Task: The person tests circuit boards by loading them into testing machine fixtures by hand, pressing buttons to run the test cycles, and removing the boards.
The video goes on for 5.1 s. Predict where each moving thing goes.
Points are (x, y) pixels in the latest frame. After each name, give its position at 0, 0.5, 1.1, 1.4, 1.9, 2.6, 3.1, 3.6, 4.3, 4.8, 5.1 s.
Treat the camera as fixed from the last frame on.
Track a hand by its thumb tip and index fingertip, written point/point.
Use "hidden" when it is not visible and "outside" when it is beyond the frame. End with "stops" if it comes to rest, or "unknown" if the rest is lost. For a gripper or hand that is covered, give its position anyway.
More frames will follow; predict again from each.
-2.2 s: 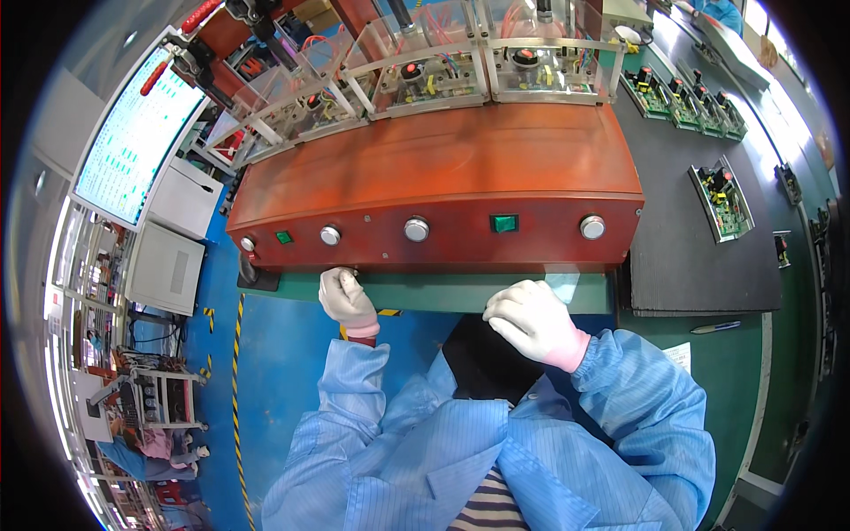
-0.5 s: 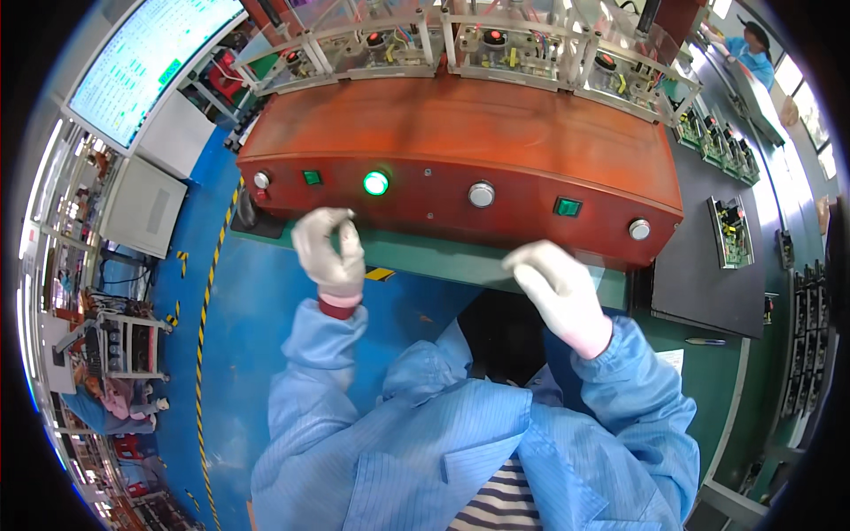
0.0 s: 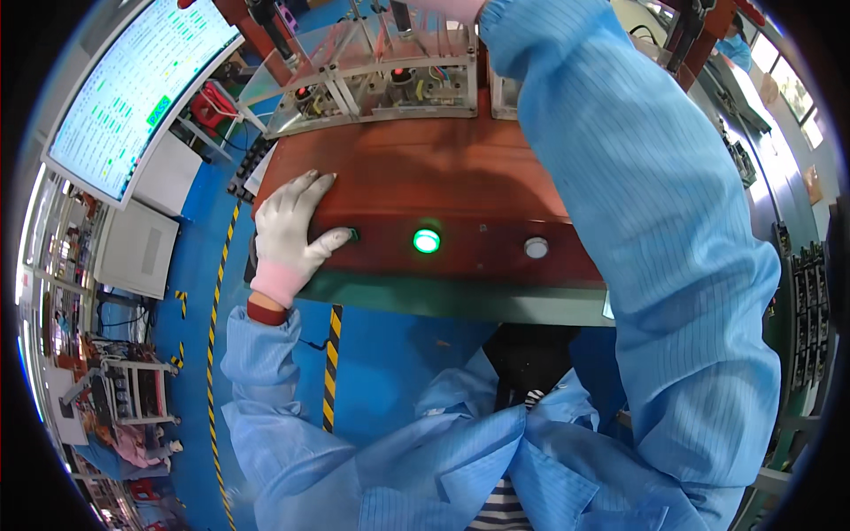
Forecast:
green circuit board in metal bracket: (422, 88) (419, 92) (454, 179) (648, 207) (719, 423) stops
green circuit board in metal bracket: (738, 162) (738, 162) (738, 162) (738, 162) (738, 162) (748, 230) (419, 140) (427, 96) (426, 90) stops
clear acrylic fixture cover with toggle clamp: (409, 56) (395, 29) (398, 38) (398, 38) (398, 38) (398, 38) (398, 38) (398, 38) (408, 61) stops
left hand: (347, 228)/(328, 179) (427, 157)/(419, 126) (462, 226)/(463, 182) (450, 322)/(458, 290) (542, 342)/(545, 328) (504, 329)/(508, 293) (442, 248)/(430, 177) (425, 170)/(431, 123) stops

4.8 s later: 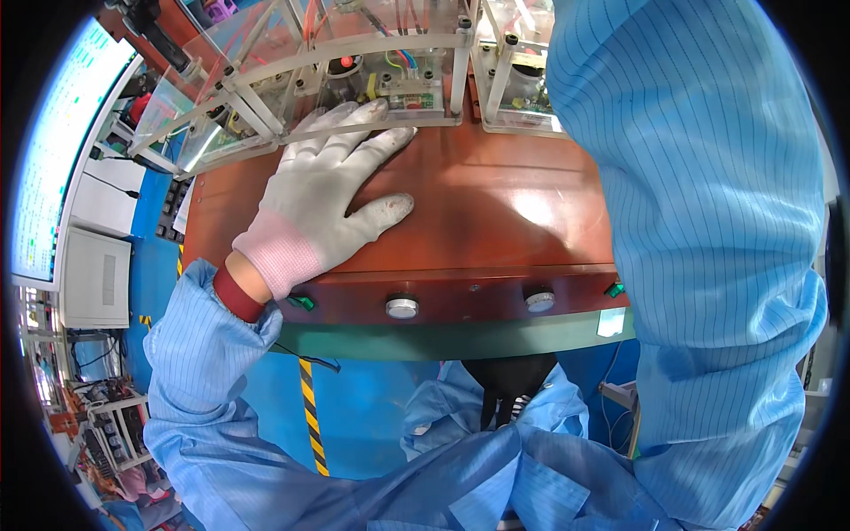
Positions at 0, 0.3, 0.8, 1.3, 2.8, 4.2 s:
green circuit board in metal bracket: (769, 357) (769, 357) (769, 357) (769, 357) (730, 282) (753, 297)
clear acrylic fixture cover with toggle clamp: (361, 56) (361, 56) (359, 58) hidden (370, 34) (370, 34)
left hand: (395, 198)/(398, 132) (387, 198)/(400, 127) (388, 202)/(389, 139) (350, 208)/(339, 174) (412, 201)/(400, 148) (494, 335)/(502, 329)
right hand: (223, 76)/(230, 58) (187, 81)/(199, 62) (101, 90)/(125, 66) (179, 6)/(217, 4) (746, 251)/(751, 256) (717, 270)/(712, 257)

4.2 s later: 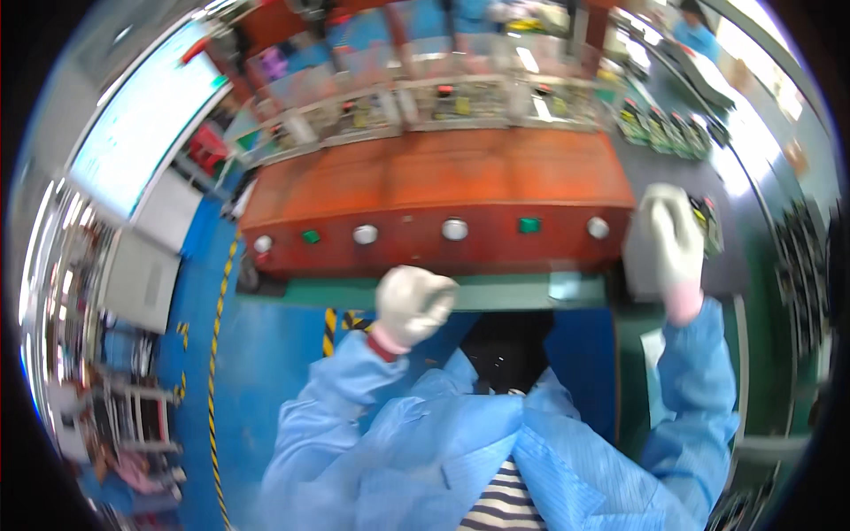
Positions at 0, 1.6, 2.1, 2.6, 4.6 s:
green circuit board in metal bracket: (705, 223) (705, 223) (705, 223) (705, 223) (552, 105)
green circuit board in metal bracket: (560, 102) (555, 107) (565, 142) (726, 235) hidden
left hand: (450, 294)/(451, 283) (558, 182)/(556, 144) (580, 235)/(567, 200) (551, 341)/(571, 317) (574, 183)/(557, 134)
right hand: (649, 212)/(639, 201) outside (560, 129)/(568, 110) (721, 204)/(725, 196) unknown

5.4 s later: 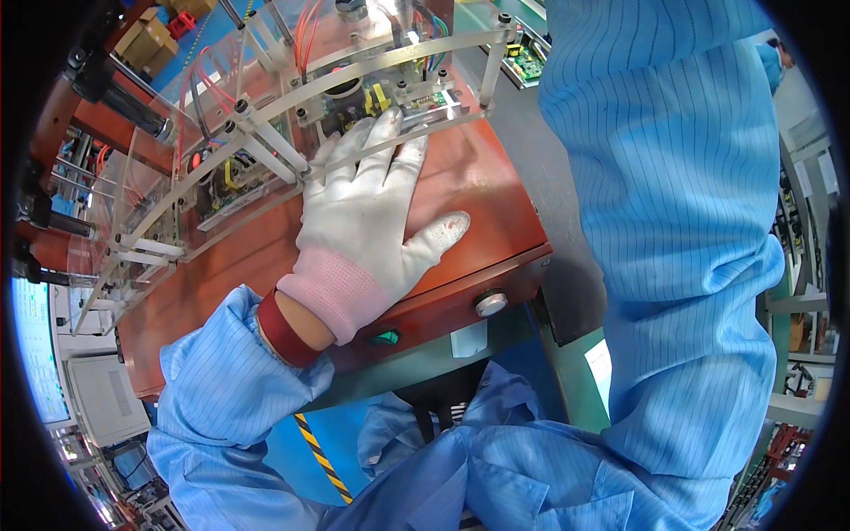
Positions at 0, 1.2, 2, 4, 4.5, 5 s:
green circuit board in metal bracket: (388, 104) (356, 132) stops
clear acrylic fixture cover with toggle clamp: (365, 60) (335, 89) stops
left hand: (446, 214)/(408, 134) (433, 395)/(430, 354) (361, 342)/(354, 340) stops
right hand: (658, 138)/(675, 125) (340, 404)/(291, 380) (426, 372)/(411, 373) (422, 363)/(409, 362) (418, 365)/(406, 362) (415, 368)/(406, 363)

